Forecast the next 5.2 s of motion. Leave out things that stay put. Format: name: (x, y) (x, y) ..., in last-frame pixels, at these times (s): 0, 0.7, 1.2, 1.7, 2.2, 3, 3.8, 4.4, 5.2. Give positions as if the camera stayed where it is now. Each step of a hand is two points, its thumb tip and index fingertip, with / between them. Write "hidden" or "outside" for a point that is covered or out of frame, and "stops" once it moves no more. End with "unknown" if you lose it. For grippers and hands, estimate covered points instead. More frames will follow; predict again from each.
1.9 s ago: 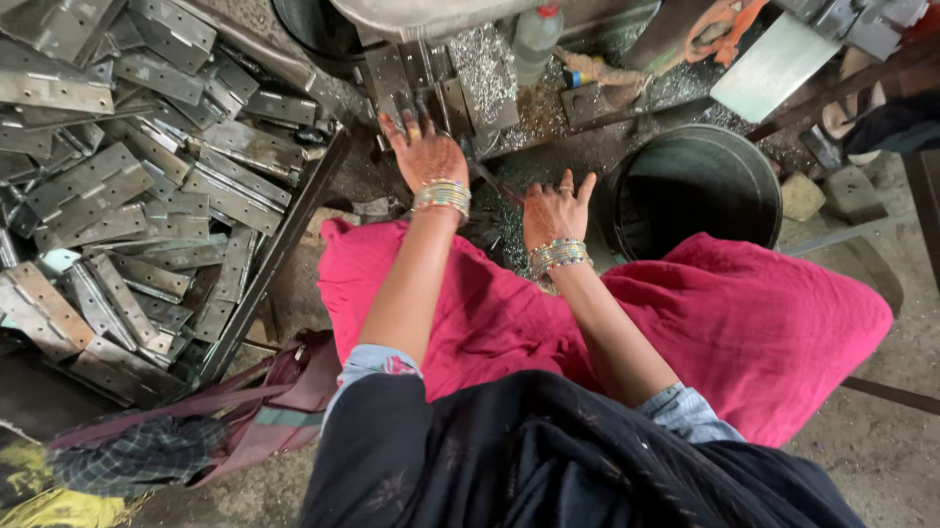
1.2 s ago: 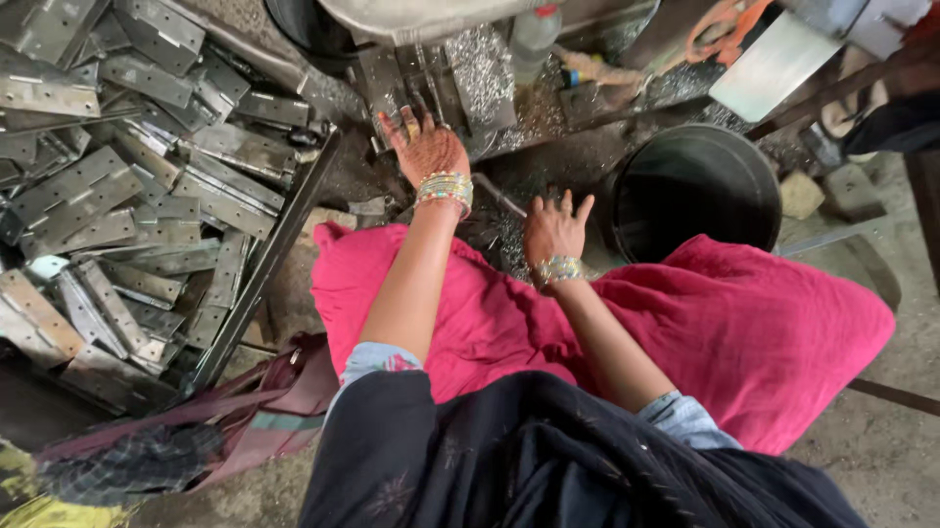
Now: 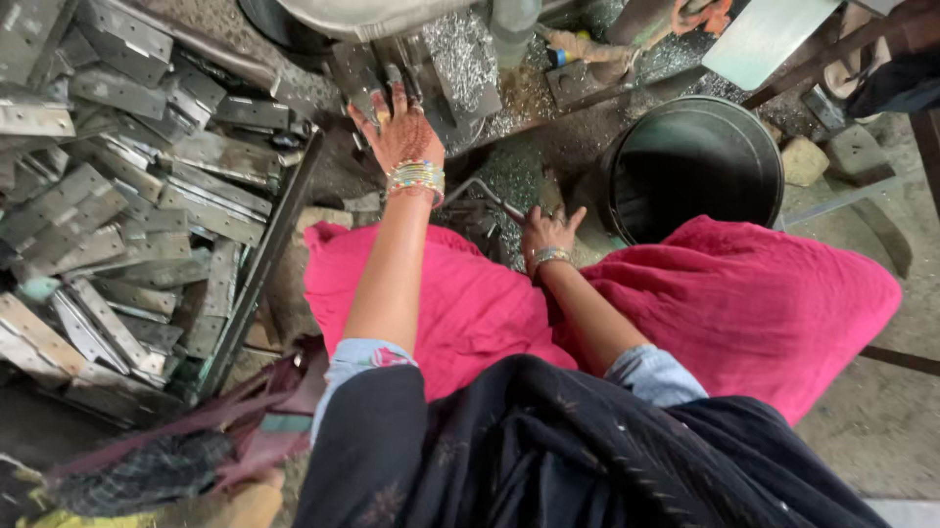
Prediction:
steel hinge: (385, 81) (380, 81) (380, 93) (397, 119) (387, 110) (381, 94) (357, 125) (309, 159) (236, 209)
steel hinge: hidden hidden hidden hidden hidden hidden hidden (214, 162) (418, 127)
left hand: (416, 113)/(410, 95) (400, 105)/(390, 89) (413, 131)/(394, 102) (429, 158)/(420, 142) (427, 154)/(423, 139) (422, 119)/(416, 110) (402, 134)/(388, 105) (248, 212)/(254, 206) (450, 156)/(441, 150)
right hand: (531, 230)/(535, 206) (528, 227)/(531, 215) (522, 221)/(525, 207) (526, 209)/(530, 206) (536, 248)/(540, 230) (529, 236)/(538, 211) (550, 238)/(553, 225) (555, 232)/(556, 224) (533, 211)/(539, 206)

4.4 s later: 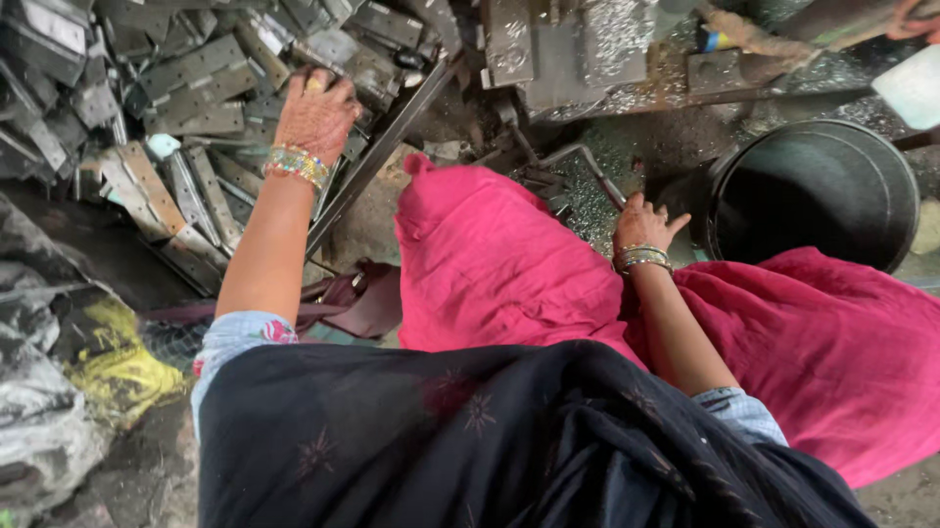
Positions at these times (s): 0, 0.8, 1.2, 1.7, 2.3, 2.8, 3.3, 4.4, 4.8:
bent metal lever handle: (589, 158) (585, 151) (582, 168) (580, 149) (582, 143) (581, 149) (583, 143) (571, 151) (572, 160)
steel hinge: (418, 71) (331, 106) stops
steel hinge: (326, 59) (529, 66) (513, 44) (511, 38) (511, 27) (512, 31) (511, 24) (499, 26) (498, 12)
left hand: (346, 117)/(352, 113) (554, 103)/(545, 96) (540, 86)/(535, 74) (544, 89)/(532, 84) (541, 81)/(533, 76) (539, 83)/(535, 78) (541, 84)/(532, 78) (531, 84)/(526, 75) (532, 59)/(528, 58)
right hand: (634, 210)/(637, 203) (623, 180)/(629, 177) (621, 220)/(629, 213) (619, 203)/(625, 186) (617, 208)/(628, 173) (620, 196)/(628, 173) (622, 200)/(627, 181) (601, 201)/(612, 170) (603, 187)/(609, 178)

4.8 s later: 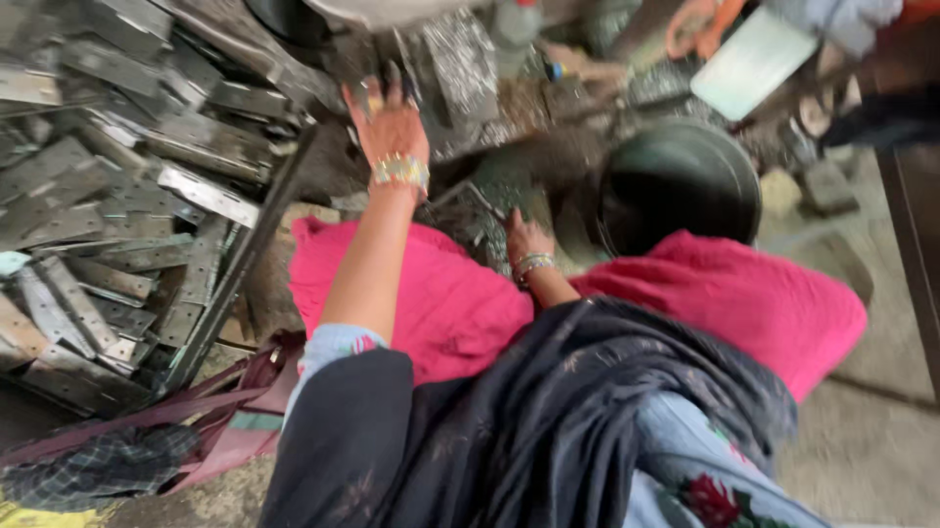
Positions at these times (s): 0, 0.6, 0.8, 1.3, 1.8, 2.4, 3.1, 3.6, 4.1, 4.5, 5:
bent metal lever handle: (477, 194) (479, 189) (471, 184) (471, 181) (470, 195) (470, 185) (466, 178) (465, 174) (467, 183) (466, 173) (466, 174)
steel hinge: (373, 73) (371, 55) (377, 68) (369, 48) (368, 55) (362, 45) (368, 54) (380, 92) (373, 75) (376, 79) (373, 88)
left hand: (415, 111)/(412, 109) (403, 91)/(397, 92) (403, 92)/(393, 76) (400, 74)/(394, 69) (397, 74)/(387, 64) (397, 78)/(392, 67) (397, 94)/(393, 78) (414, 130)/(407, 126) (408, 111)/(400, 99) (413, 119)/(403, 106) (432, 138)/(403, 116)
right hand: (510, 214)/(515, 204) (519, 235)/(522, 225) (511, 219)/(517, 205) (512, 216)/(516, 209) (507, 223)/(515, 211) (515, 226)/(516, 205) (503, 212)/(511, 205) (507, 200)/(510, 193) (507, 209)/(512, 201) stops

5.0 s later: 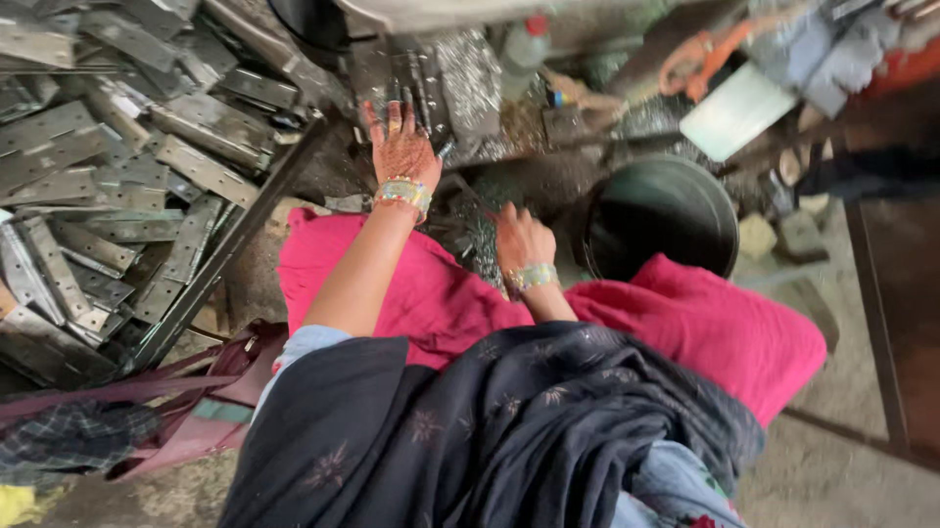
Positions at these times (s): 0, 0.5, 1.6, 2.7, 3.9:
steel hinge: (388, 97) (389, 109) (416, 68) (401, 115) (398, 66)
left hand: (439, 151)/(413, 127) (417, 166)/(409, 133) (442, 110)/(436, 104) (426, 140)/(419, 127) (424, 94)/(419, 81)

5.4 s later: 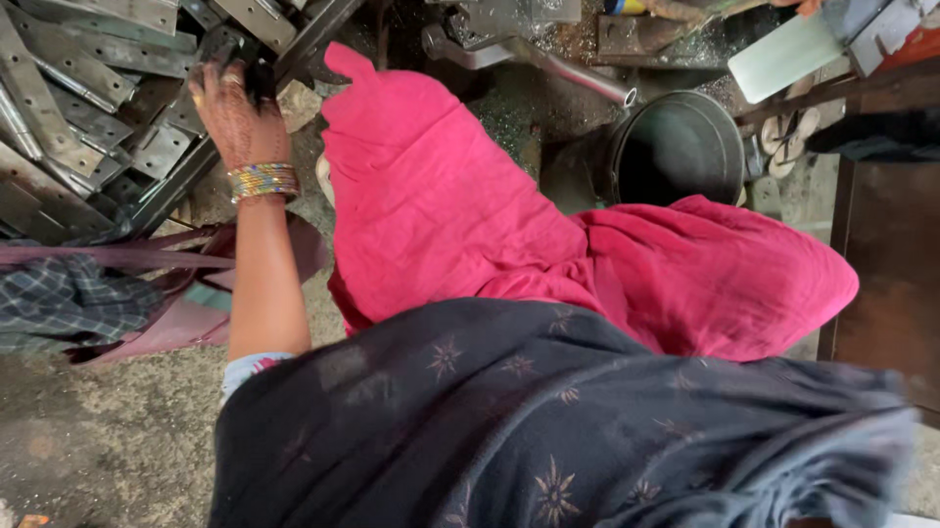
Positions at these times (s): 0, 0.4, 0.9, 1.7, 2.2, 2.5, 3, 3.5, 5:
bent metal lever handle: (540, 59) (540, 59) (540, 59) (540, 59) (496, 101) (516, 95) (509, 102) (526, 116) (508, 129)
left hand: (260, 98)/(235, 62) (273, 135)/(234, 93) (286, 156)/(252, 125) (265, 160)/(218, 129) (76, 190)/outside unknown
right hand: (730, 305)/(743, 273) (759, 280)/(765, 242) (744, 220)/(740, 180) (606, 140)/(626, 123) (536, 131)/(544, 100) (547, 146)/(564, 129) (536, 159)/(549, 144) (553, 158)/(563, 149) (540, 175)/(546, 166)

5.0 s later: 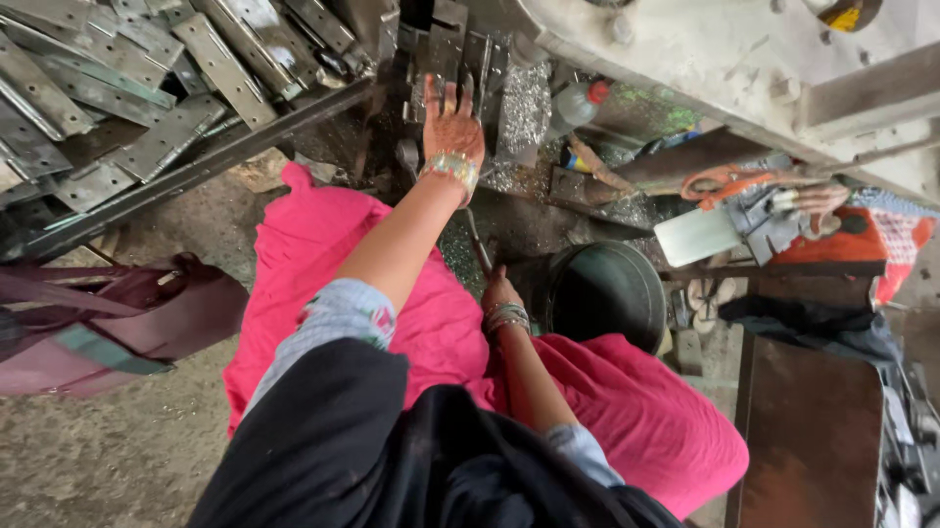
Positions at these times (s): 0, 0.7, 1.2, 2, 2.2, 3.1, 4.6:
steel hinge: (446, 70) (451, 51) (448, 81) (450, 94) (448, 80) (454, 87) hidden
left hand: (473, 127)/(464, 131) (462, 108)/(460, 101) (466, 140)/(469, 124) (478, 147)/(465, 139) (469, 162)/(464, 152) (479, 144)/(471, 141) (248, 118)/(256, 101)
right hand: (492, 279)/(499, 272) (491, 274)/(502, 271) (502, 272)/(505, 267) (513, 270)/(516, 262) (492, 293)/(501, 272) (498, 280)/(503, 267) (498, 277)/(512, 265)

